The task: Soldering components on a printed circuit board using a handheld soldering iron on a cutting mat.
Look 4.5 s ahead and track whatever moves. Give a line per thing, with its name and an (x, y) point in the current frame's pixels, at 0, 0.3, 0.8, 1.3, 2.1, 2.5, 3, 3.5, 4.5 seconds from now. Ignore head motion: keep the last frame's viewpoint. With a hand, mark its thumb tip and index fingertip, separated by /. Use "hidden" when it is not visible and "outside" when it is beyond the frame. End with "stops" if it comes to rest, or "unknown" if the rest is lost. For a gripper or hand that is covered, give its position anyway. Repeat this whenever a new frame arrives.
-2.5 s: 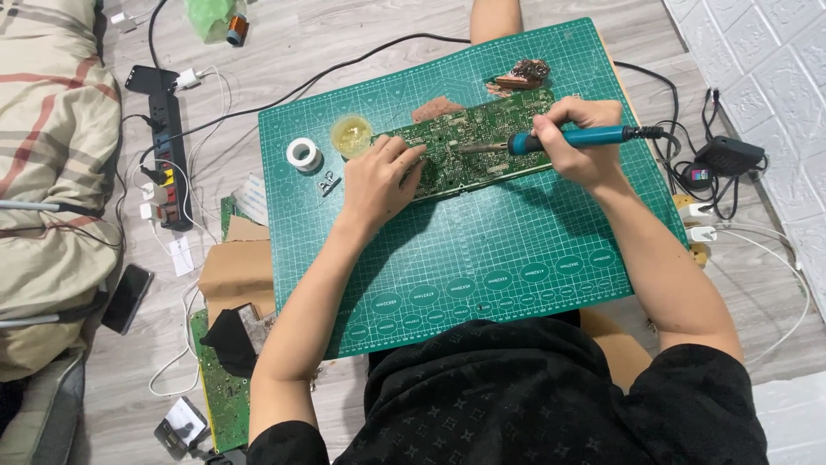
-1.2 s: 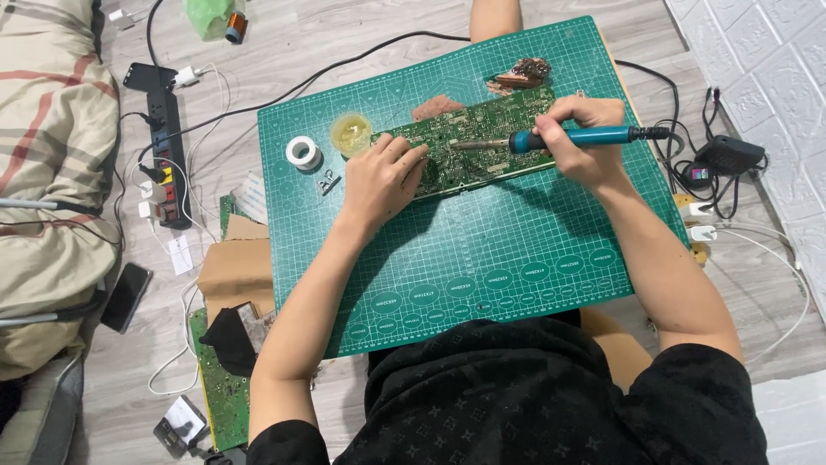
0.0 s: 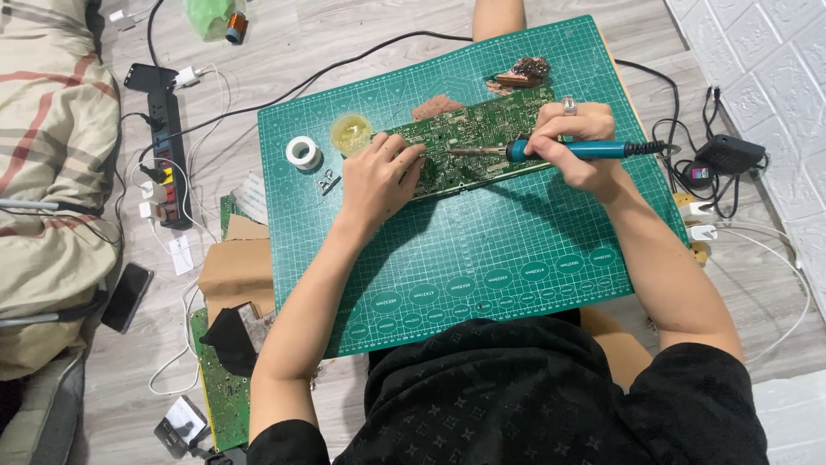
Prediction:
right hand: (532, 135)/(529, 156) (532, 138)/(531, 159) (532, 137)/(531, 155) (528, 140)/(527, 157) (533, 133)/(528, 149) (543, 122)/(534, 138) (537, 130)/(530, 147) stops

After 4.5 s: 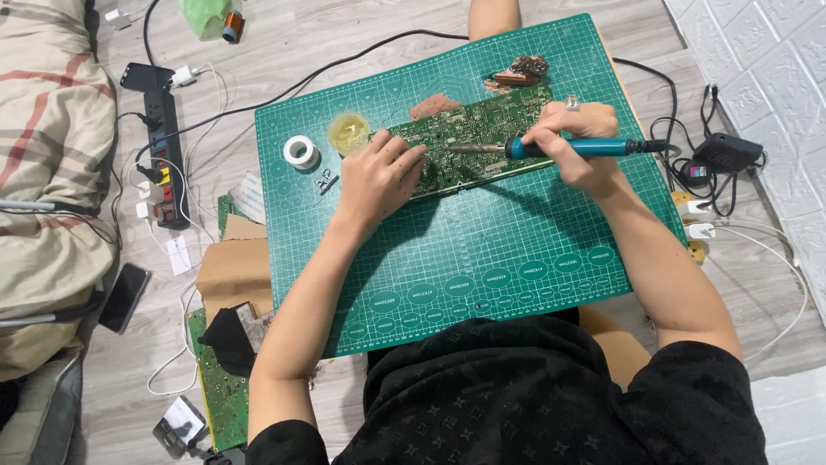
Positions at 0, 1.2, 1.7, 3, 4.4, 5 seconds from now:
right hand: (536, 129)/(529, 146) (552, 120)/(545, 137) (541, 127)/(535, 145) (538, 125)/(533, 143) (539, 132)/(533, 148) (540, 122)/(534, 138)

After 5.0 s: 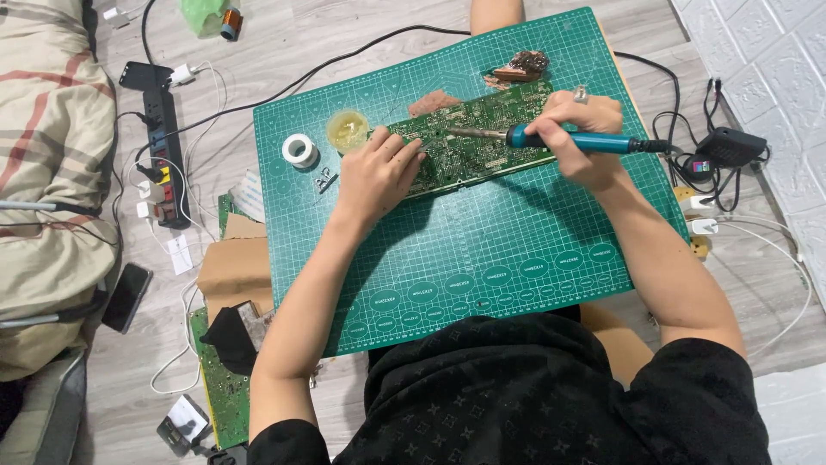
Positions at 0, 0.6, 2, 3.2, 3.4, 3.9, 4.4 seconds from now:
right hand: (538, 120)/(532, 136) (528, 131)/(523, 148) (532, 127)/(526, 145) (526, 137)/(525, 155) (530, 134)/(527, 152) (538, 129)/(534, 146) (538, 129)/(532, 148)

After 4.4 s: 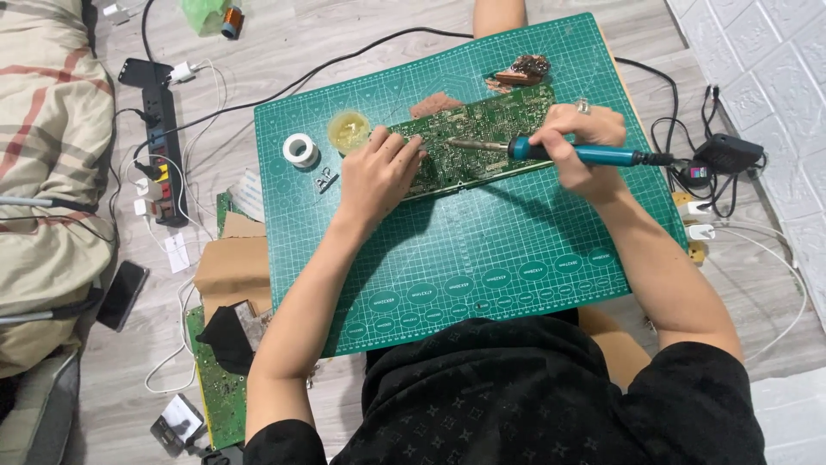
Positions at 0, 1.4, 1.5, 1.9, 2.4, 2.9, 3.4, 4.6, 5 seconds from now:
teal-handled soldering iron: (555, 151) (549, 156) (547, 154) (553, 150) (543, 157) (550, 150) (550, 152) (552, 140) (555, 128)
right hand: (541, 129)/(535, 147) (530, 136)/(528, 154) (528, 134)/(527, 152) (540, 129)/(534, 145) (519, 141)/(522, 159) (530, 133)/(527, 149) (528, 136)/(530, 151) (526, 135)/(532, 139) (511, 140)/(532, 129)

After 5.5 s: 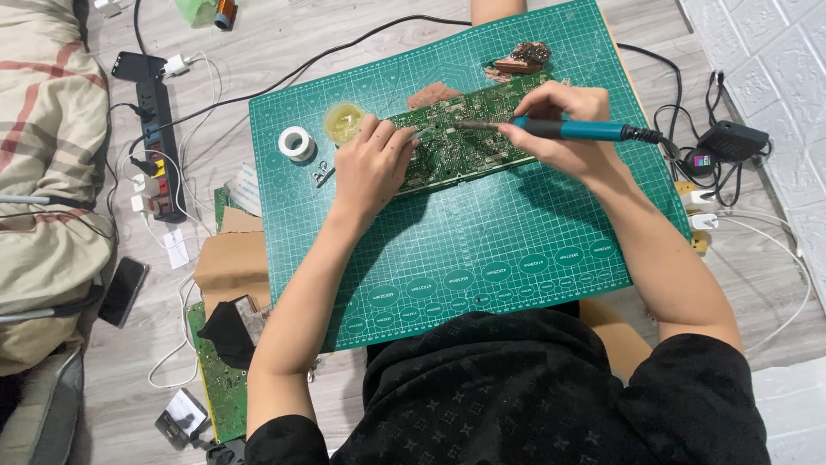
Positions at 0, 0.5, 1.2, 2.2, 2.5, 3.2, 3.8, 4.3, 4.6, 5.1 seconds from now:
teal-handled soldering iron: (554, 128) (554, 128) (553, 128) (567, 128) (562, 129) (565, 111) (570, 100) (564, 117) (565, 117) (571, 114)
small metal tweezers: (418, 134) (418, 135) (419, 136) (428, 147) (433, 154) (408, 135) stops
left hand: (412, 132)/(410, 127) (411, 133)/(411, 127) (413, 134)/(411, 129) (424, 142)/(419, 140) (429, 150)/(426, 146) (407, 131)/(404, 128) stops
right hand: (507, 128)/(516, 114) (509, 128)/(516, 113) (501, 126)/(512, 114) (522, 122)/(534, 126) (517, 123)/(529, 131) (517, 102)/(528, 105) (521, 94)/(537, 100) (517, 104)/(531, 115) stops

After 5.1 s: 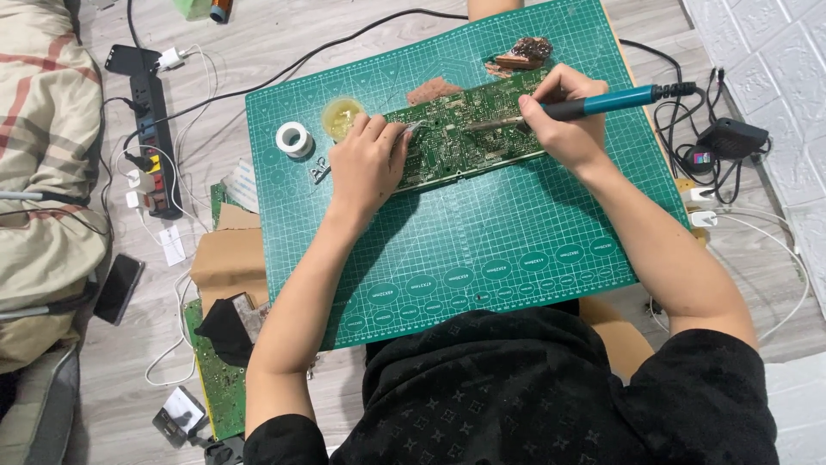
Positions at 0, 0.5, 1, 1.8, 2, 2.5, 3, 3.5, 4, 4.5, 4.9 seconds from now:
teal-handled soldering iron: (570, 110) (567, 114) (570, 115) (566, 112) (574, 97) (579, 77) (567, 80) (567, 79) (574, 76) (567, 81) (558, 88)
right hand: (522, 100)/(535, 108) (520, 103)/(533, 111) (521, 106)/(535, 116) (514, 113)/(525, 108) (521, 94)/(534, 93) (521, 88)/(542, 68) (526, 87)/(527, 93) (527, 85)/(527, 90) (531, 79)/(530, 83) (520, 86)/(524, 82) (513, 94)/(516, 82)

